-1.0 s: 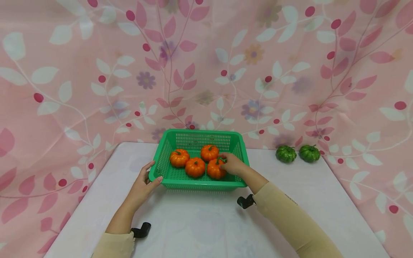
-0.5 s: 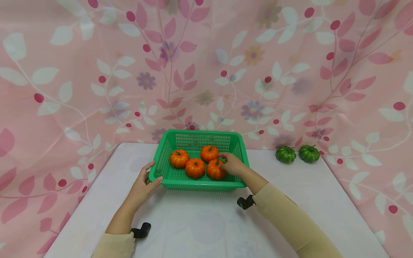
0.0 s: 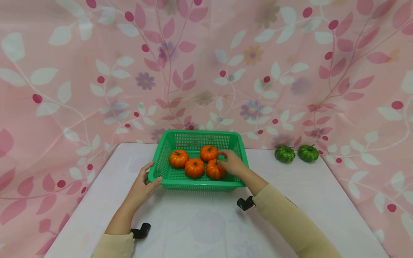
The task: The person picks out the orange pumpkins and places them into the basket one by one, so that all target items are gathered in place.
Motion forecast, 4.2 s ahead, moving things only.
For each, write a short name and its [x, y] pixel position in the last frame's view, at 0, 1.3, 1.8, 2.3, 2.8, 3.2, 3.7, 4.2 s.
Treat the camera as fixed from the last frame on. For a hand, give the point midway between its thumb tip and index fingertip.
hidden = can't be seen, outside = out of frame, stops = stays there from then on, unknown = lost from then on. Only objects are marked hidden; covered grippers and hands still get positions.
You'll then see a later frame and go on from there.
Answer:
left hand: [155, 170] [156, 170] [156, 170] [155, 170] [155, 170] [148, 170] [130, 167] [118, 164]
right hand: [216, 157] [238, 157] [257, 156] [276, 158] [295, 160] [308, 163] [327, 163] [335, 159]

